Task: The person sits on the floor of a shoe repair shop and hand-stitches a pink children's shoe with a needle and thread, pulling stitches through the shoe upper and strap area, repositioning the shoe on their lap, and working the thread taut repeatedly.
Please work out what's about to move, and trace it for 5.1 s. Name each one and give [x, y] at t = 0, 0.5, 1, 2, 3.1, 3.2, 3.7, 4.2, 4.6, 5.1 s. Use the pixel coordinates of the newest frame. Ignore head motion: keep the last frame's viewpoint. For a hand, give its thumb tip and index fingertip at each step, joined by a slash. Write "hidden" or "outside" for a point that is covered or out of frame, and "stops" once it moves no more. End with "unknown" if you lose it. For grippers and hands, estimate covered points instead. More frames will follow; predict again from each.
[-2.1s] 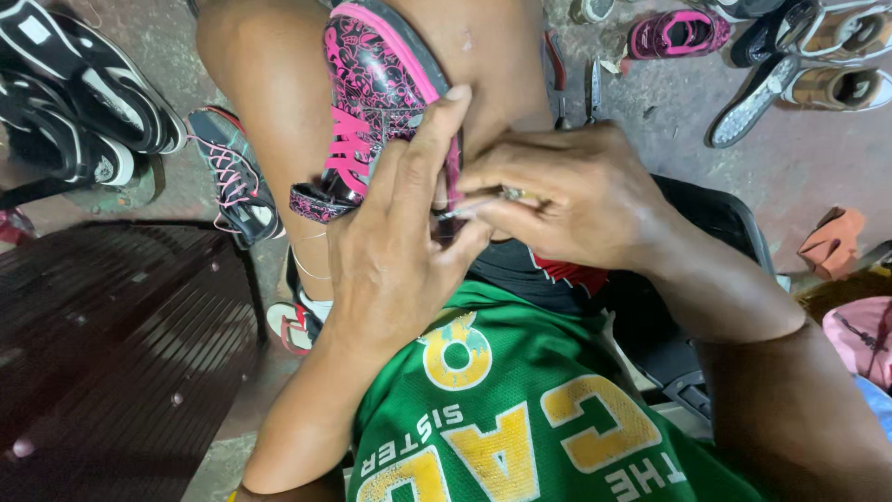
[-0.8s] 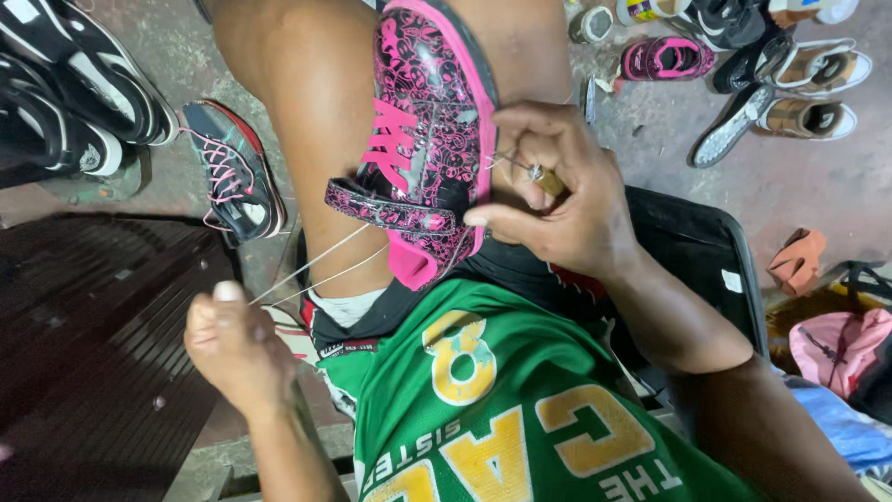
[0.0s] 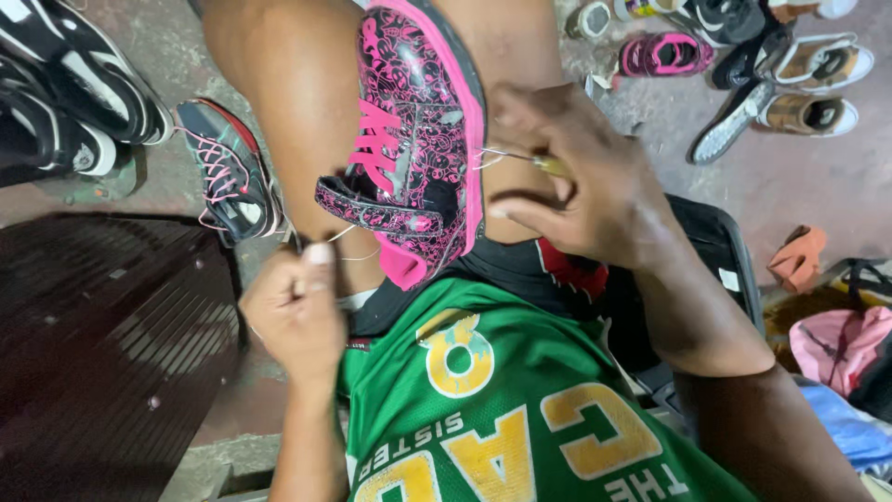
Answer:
pink and black patterned children's shoe: [415, 146] [411, 148] [376, 123] [421, 126] [395, 124] [399, 122] [452, 143] [468, 144] [413, 154] [422, 154]
stitching awl with yellowish handle: [549, 165] [511, 166] [469, 167] [566, 177] [513, 135] [529, 131] [568, 130] [603, 129] [565, 124] [558, 131]
white stitching thread: [341, 234] [348, 244] [344, 253] [512, 109] [512, 109] [292, 216] [392, 252] [401, 242] [364, 227] [363, 262]
left hand: [317, 248]/[310, 277] [338, 256]/[318, 261] [317, 262]/[292, 309] [442, 212]/[441, 199] [424, 257]/[410, 255] [365, 274]/[363, 273] [373, 284]/[338, 247] [409, 250]/[375, 238] [349, 161]/[281, 129] [335, 292]/[330, 295]
right hand: [511, 200]/[522, 118] [504, 153]/[508, 166] [425, 139]/[450, 159] [522, 160]/[499, 138] [471, 145]/[491, 128] [482, 141]/[496, 128] [537, 132]/[551, 131] [557, 129]/[566, 137] [509, 124]/[524, 130] [509, 128]/[523, 140]

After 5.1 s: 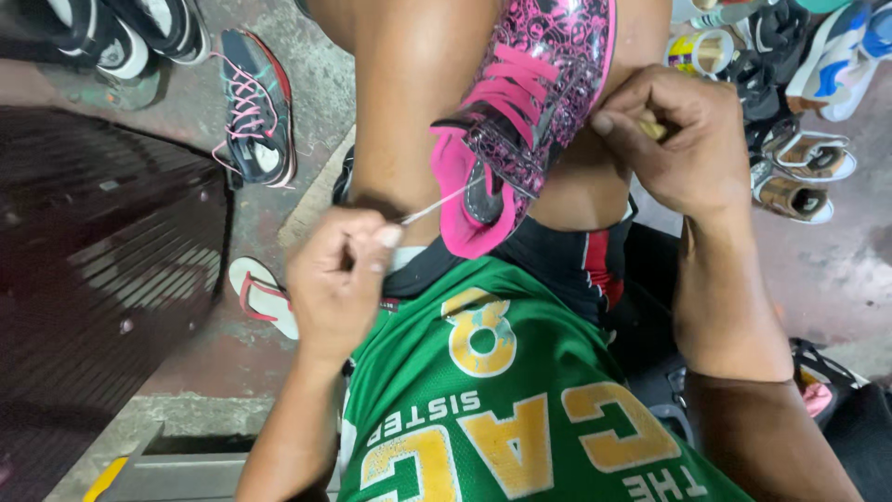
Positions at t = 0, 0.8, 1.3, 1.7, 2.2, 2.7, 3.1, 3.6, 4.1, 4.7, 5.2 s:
pink and black patterned children's shoe: [527, 114] [502, 122] [485, 126] [498, 123] [495, 123] [512, 82] [523, 89] [510, 89] [511, 86] [516, 79] [530, 90]
stitching awl with yellowish handle: [647, 128] hidden hidden hidden [683, 143] [680, 157] [678, 169] [679, 163] [772, 113] [862, 66] [764, 112]
white stitching thread: [435, 208] [606, 121] [585, 118] [605, 120] [606, 123] [661, 94] [655, 144] [640, 155] [634, 166] [628, 114] [631, 105]
left hand: [394, 234]/[386, 236] [497, 179]/[507, 163] [497, 178]/[493, 165] [504, 180]/[508, 153] [472, 201]/[470, 186] [609, 150]/[623, 125] [616, 159]/[651, 99] [633, 192]/[650, 62] [642, 199]/[664, 71] [646, 215]/[664, 38] [603, 195]/[622, 90]
right hand: [599, 117]/[610, 130] [621, 134]/[626, 117] [603, 129]/[629, 114] [612, 145]/[638, 119] [620, 134]/[692, 144] [604, 171]/[656, 153] [629, 178]/[636, 166] [640, 140]/[660, 131] [804, 168]/[828, 143] [810, 78]/[813, 79] [665, 181]/[648, 146]

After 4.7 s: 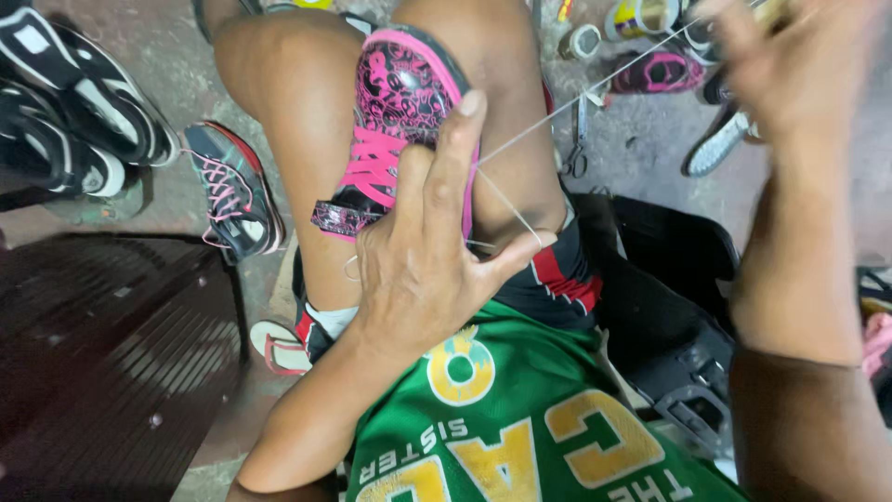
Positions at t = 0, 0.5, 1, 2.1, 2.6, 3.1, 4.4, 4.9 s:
pink and black patterned children's shoe: [396, 139] [411, 146] [411, 146] [406, 169] [414, 159] [405, 160] [404, 147] [409, 158]
stitching awl with yellowish handle: [767, 14] [665, 95] [555, 182] [518, 172] [574, 205] [582, 158] [532, 111] [564, 193]
white stitching thread: [523, 137] [518, 131] [320, 265] [347, 285] [483, 159] [498, 149] hidden [537, 119]
left hand: [546, 243]/[460, 107] [488, 241]/[439, 163] [307, 293]/[294, 290] [271, 298]/[270, 310] [397, 243]/[387, 244] [386, 247]/[371, 265] [433, 261]/[417, 227] [437, 217]/[422, 184]
right hand: [718, 38]/[723, 38] [574, 194]/[553, 162] [511, 201]/[544, 120] [443, 207]/[488, 116] [510, 240]/[521, 104] [526, 156]/[541, 155] [541, 37]/[528, 80] [526, 178]/[502, 151]

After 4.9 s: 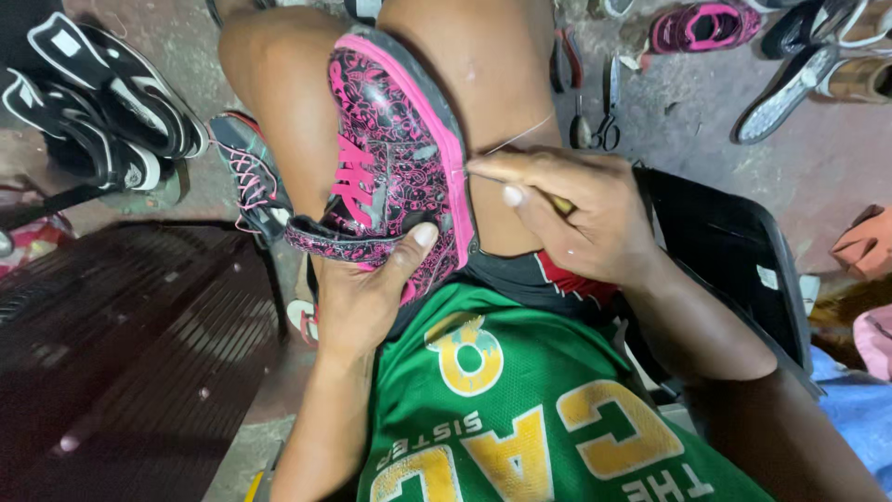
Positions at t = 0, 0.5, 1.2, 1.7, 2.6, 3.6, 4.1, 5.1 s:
pink and black patterned children's shoe: [397, 170] [396, 169] [389, 157] [431, 165] [422, 168] [410, 180] [411, 185] [398, 139]
stitching awl with yellowish handle: [557, 204] [549, 203] [499, 154] [553, 146] hidden hidden hidden hidden
white stitching thread: [513, 138] [513, 138] [513, 138] [295, 274] [345, 291] [475, 166] [475, 182] [509, 173]
left hand: [428, 228]/[413, 195] [432, 234]/[426, 203] [423, 257]/[409, 225] [295, 287]/[232, 269] [346, 299]/[334, 295] [411, 273]/[416, 265] [418, 261]/[421, 246] [486, 196]/[487, 169]
right hand: [518, 187]/[491, 162] [506, 187]/[476, 164] [466, 158]/[471, 143] [510, 150]/[516, 143] [494, 157]/[501, 148] [487, 178]/[489, 159] [479, 188]/[485, 167] [523, 187]/[584, 171]

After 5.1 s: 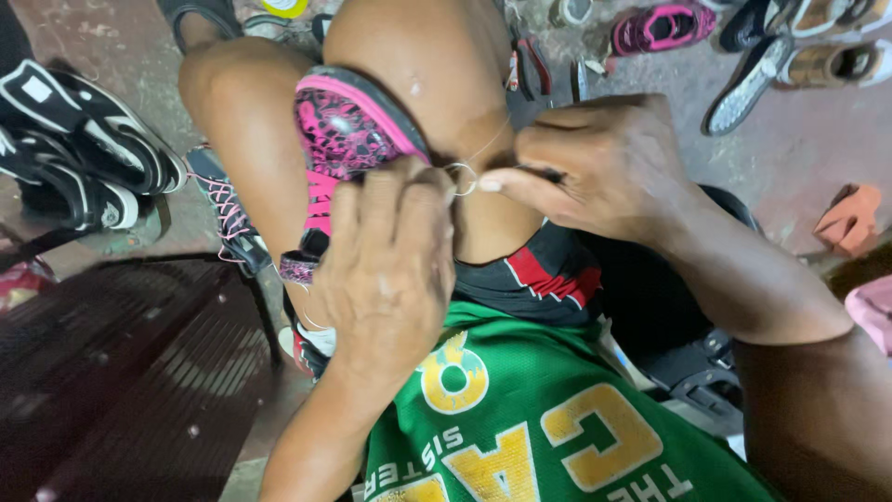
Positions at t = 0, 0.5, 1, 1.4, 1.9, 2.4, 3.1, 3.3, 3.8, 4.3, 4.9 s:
pink and black patterned children's shoe: [348, 153] [362, 148] [350, 168] [342, 176] [336, 168] [343, 176] [370, 210] [360, 208] [355, 209] [346, 207] [369, 199]
stitching awl with yellowish handle: hidden hidden [568, 195] [508, 205] [486, 203] hidden hidden hidden hidden hidden [466, 189]
white stitching thread: [461, 179] [461, 182] [500, 214] [432, 221] [402, 215] [478, 140] [461, 185] [458, 178] [424, 170] [422, 135] [310, 298]
left hand: [444, 203]/[441, 176] [437, 194]/[432, 182] [419, 234]/[401, 150] [459, 255]/[413, 133] [441, 251]/[393, 137] [500, 275]/[376, 110] [359, 310]/[299, 267] [321, 309]/[316, 311] [344, 288]/[309, 279] [354, 291]/[327, 302] [260, 339]/[261, 337]
right hand: [485, 192]/[542, 171] [485, 215]/[527, 192] [518, 227]/[523, 221] [452, 229]/[459, 216] [439, 234]/[438, 206] unknown

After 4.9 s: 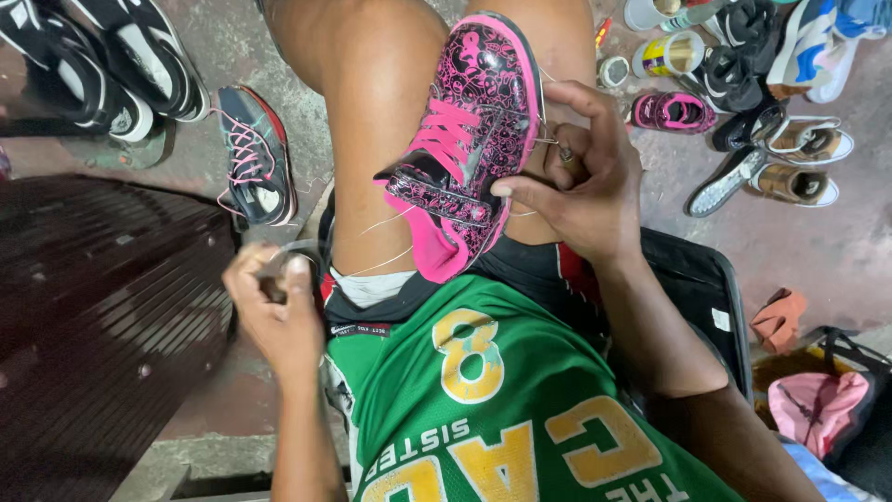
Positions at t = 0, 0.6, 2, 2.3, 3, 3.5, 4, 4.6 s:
pink and black patterned children's shoe: [471, 146] [467, 143] [465, 135] [457, 124] [465, 129] [465, 136] [457, 138] [467, 137]
stitching awl with yellowish handle: [567, 158] [607, 145] [585, 104] [540, 115] [588, 141] [617, 157] hidden hidden
white stitching thread: [379, 227] [565, 77] [549, 184] [574, 78] [572, 175] [548, 179] stops
left hand: [299, 264]/[299, 263] [434, 222]/[425, 235] [447, 211]/[446, 178] [432, 209]/[432, 181] [485, 180]/[475, 143] [460, 182]/[440, 141] [475, 199]/[476, 179] [476, 189]/[483, 171]
right hand: [494, 185]/[550, 90] [542, 189]/[579, 50] [556, 103]/[561, 120] [496, 89]/[521, 109] [631, 87]/[610, 82] [574, 148]/[551, 118] [569, 126]/[546, 107] [526, 124]/[532, 109]

